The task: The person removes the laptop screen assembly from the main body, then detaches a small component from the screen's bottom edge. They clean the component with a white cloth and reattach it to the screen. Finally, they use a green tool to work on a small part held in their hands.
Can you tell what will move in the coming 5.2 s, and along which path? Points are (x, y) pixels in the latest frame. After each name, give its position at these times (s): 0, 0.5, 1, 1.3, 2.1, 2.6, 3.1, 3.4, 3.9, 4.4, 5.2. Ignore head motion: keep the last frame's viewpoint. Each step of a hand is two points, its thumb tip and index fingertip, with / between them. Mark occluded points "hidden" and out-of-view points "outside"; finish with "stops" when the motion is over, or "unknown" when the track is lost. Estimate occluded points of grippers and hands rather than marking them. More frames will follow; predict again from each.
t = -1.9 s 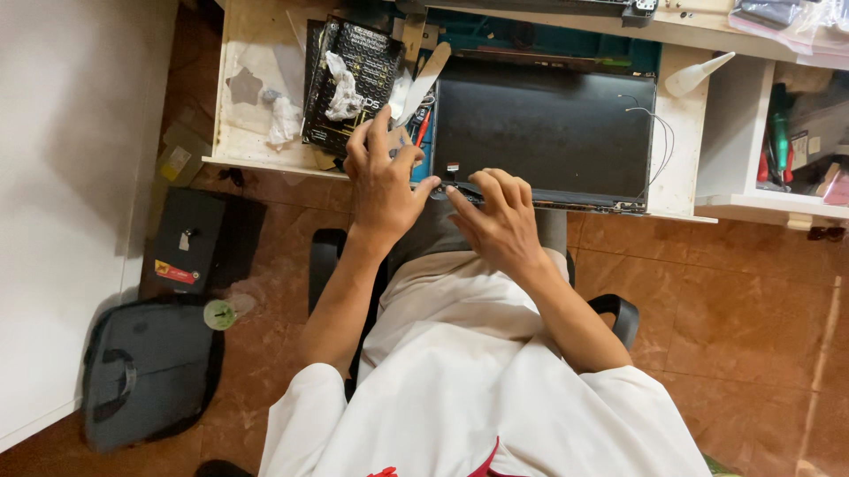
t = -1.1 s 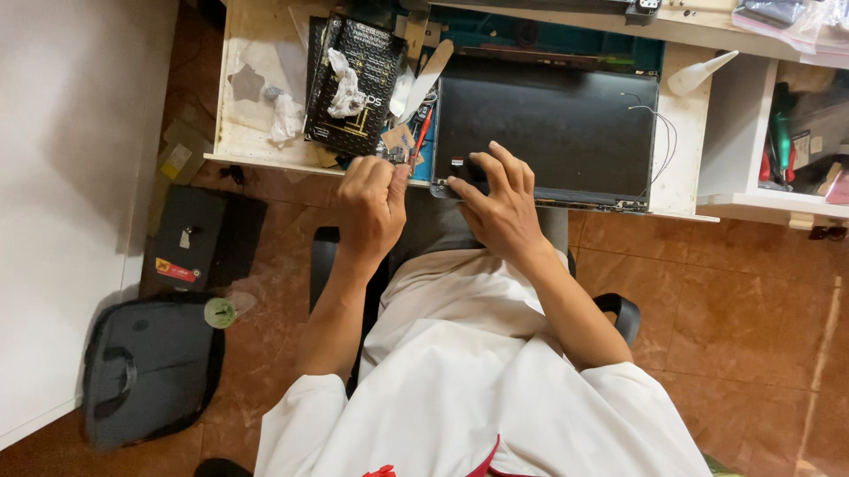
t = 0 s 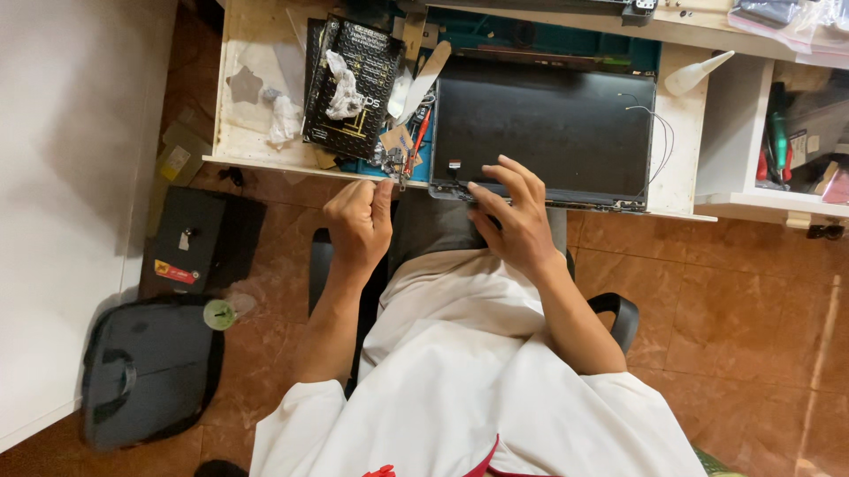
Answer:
left hand: (386, 180)/(375, 212) (373, 178)/(374, 194) (411, 202)/(409, 206) (454, 264)/(447, 277) (474, 237)/(468, 241) (474, 238)/(467, 242) (474, 237)/(467, 242) (473, 238)/(467, 242) (472, 239)/(466, 244) (476, 257)/(472, 256) (520, 224)/(525, 207)
right hand: (469, 212)/(469, 188) (525, 219)/(524, 211) (548, 228)/(549, 222) (615, 218)/(612, 215) outside (715, 6)/(702, 7) outside/(696, 3) outside outside/(686, 5) outside (516, 221)/(508, 218)

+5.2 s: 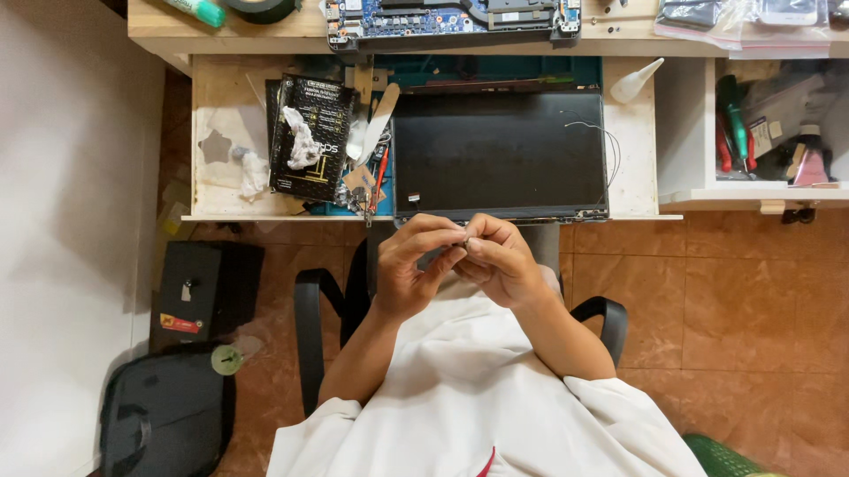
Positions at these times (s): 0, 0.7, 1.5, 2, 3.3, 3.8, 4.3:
tiny metal screw insert: (466, 244) (465, 246) (472, 251) (473, 254) (476, 250) (496, 235) hidden
left hand: (462, 250)/(463, 234) (457, 242)/(463, 242) (460, 247)/(466, 249) (468, 258)/(470, 254) (473, 254)/(474, 252) (488, 237)/(496, 238) (486, 271)/(491, 275)
right hand: (470, 244)/(464, 242) (467, 247)/(469, 248) (471, 251)/(473, 245) (473, 259)/(477, 255) (481, 255)/(481, 251) (508, 236)/(507, 237) (644, 11)/(645, 19)

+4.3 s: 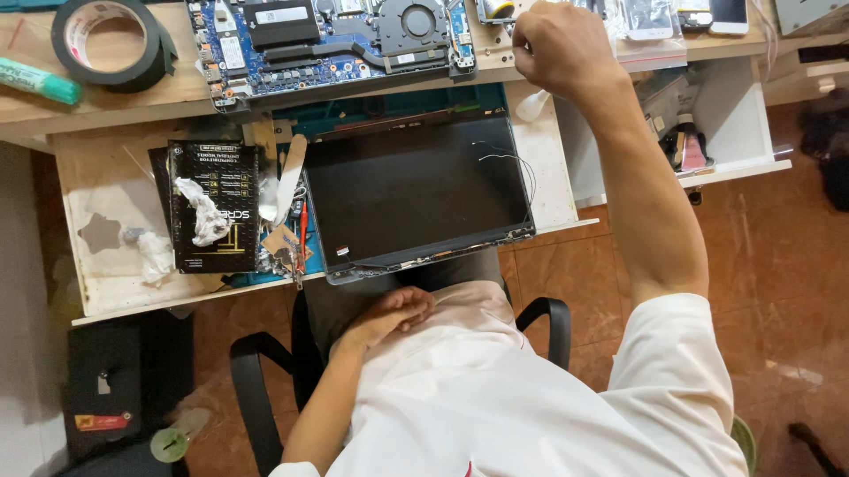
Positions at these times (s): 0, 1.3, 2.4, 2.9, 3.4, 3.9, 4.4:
left hand: (427, 305)/(433, 307) (409, 288)/(419, 282) (408, 288)/(417, 282) (427, 313)/(432, 312) (415, 293)/(422, 278) (410, 297)/(411, 290) (405, 308)/(406, 304)
right hand: (524, 42)/(526, 49) (492, 46)/(499, 52) (506, 45)/(496, 49) (489, 53)/(495, 61) (416, 286)/(410, 290) (411, 298)/(408, 300) (408, 308)/(409, 299)

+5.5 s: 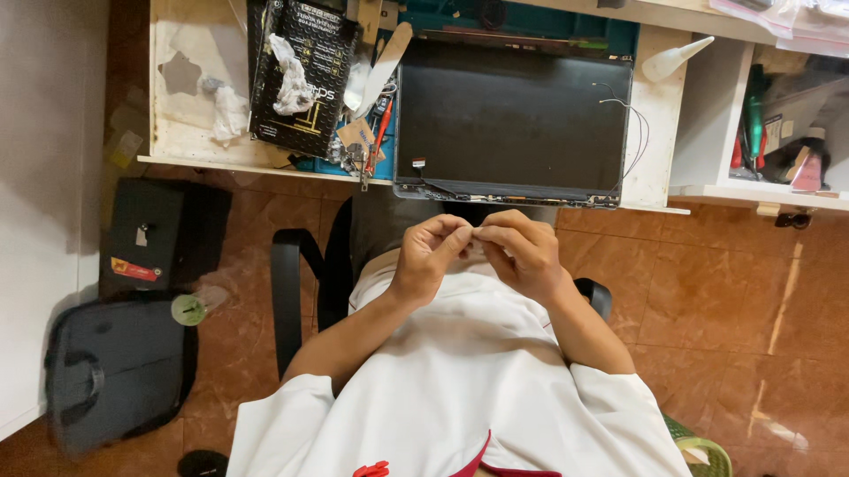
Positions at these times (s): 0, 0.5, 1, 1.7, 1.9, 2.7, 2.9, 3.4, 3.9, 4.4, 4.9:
tiny metal screw insert: (472, 232) (450, 222) (445, 219) hidden hidden hidden hidden hidden hidden hidden hidden
left hand: (467, 229)/(473, 231) (446, 226)/(453, 221) (437, 223)/(447, 216) (433, 219)/(441, 200) (433, 221)/(441, 200) (431, 225)/(441, 200) (431, 226)/(441, 199) (430, 225)/(441, 199) (431, 224)/(441, 199) stops
right hand: (480, 232)/(475, 236) (458, 220)/(457, 222) (453, 216)/(452, 216) (438, 199)/(444, 196) (446, 199)/(446, 194) (449, 196)/(445, 190) (452, 203)/(449, 195) (446, 206)/(437, 200) (444, 203)/(439, 203) (447, 207)/(442, 202) (438, 204)/(436, 206)

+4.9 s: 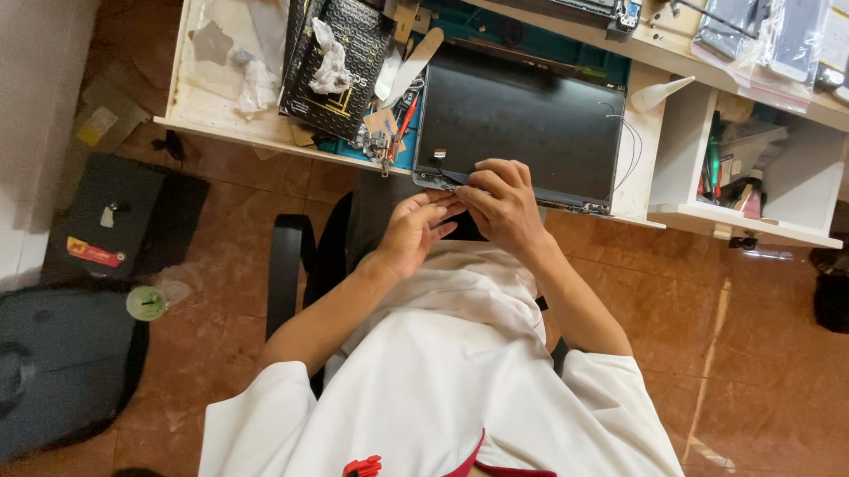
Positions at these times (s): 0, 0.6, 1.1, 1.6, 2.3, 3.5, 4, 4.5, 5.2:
left hand: (447, 208)/(455, 190) (447, 210)/(456, 190) (448, 208)/(456, 191) (445, 191)/(457, 191) (449, 186)/(454, 188) (452, 186)/(453, 188) (451, 186)/(453, 187) (451, 182)/(452, 185) (429, 182)/(435, 187)
right hand: (462, 193)/(459, 194) (461, 191)/(460, 194) (459, 191)/(460, 194) (464, 242)/(463, 244) (468, 254)/(462, 251) (472, 252)/(468, 248) (473, 252)/(467, 248) (473, 253)/(467, 247) (467, 209)/(458, 203)

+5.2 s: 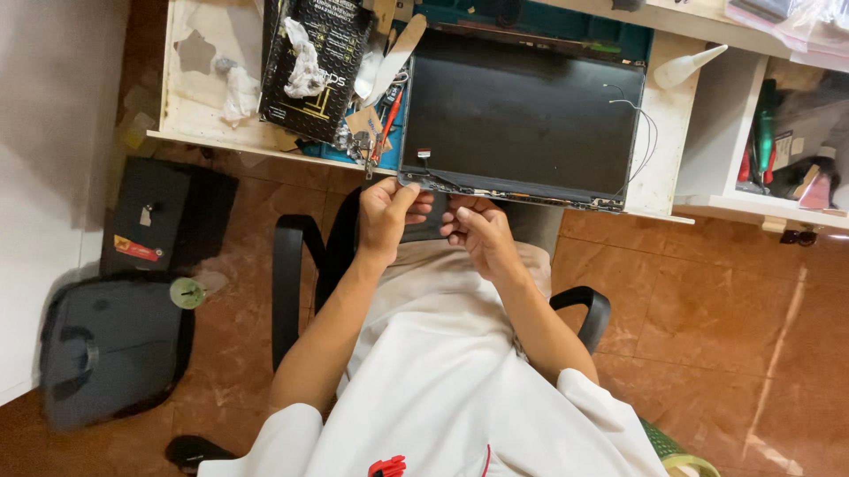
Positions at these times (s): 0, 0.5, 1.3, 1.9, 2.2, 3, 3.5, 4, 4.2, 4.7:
left hand: (416, 186)/(424, 190) (427, 189)/(439, 192) (432, 191)/(443, 194) (433, 191)/(444, 194) (433, 191)/(444, 195) (434, 189)/(445, 191) (435, 189)/(445, 191) (432, 190)/(443, 192) (435, 188)/(446, 188) (439, 193)/(450, 190)
right hand: (460, 212)/(454, 204) (455, 218)/(451, 212) (442, 189)/(441, 193) (443, 187)/(442, 193) (443, 189)/(442, 194) (442, 192)/(440, 195) (439, 191)/(439, 193) (450, 195)/(449, 196) (461, 201)/(464, 202) (687, 96)/(697, 110)

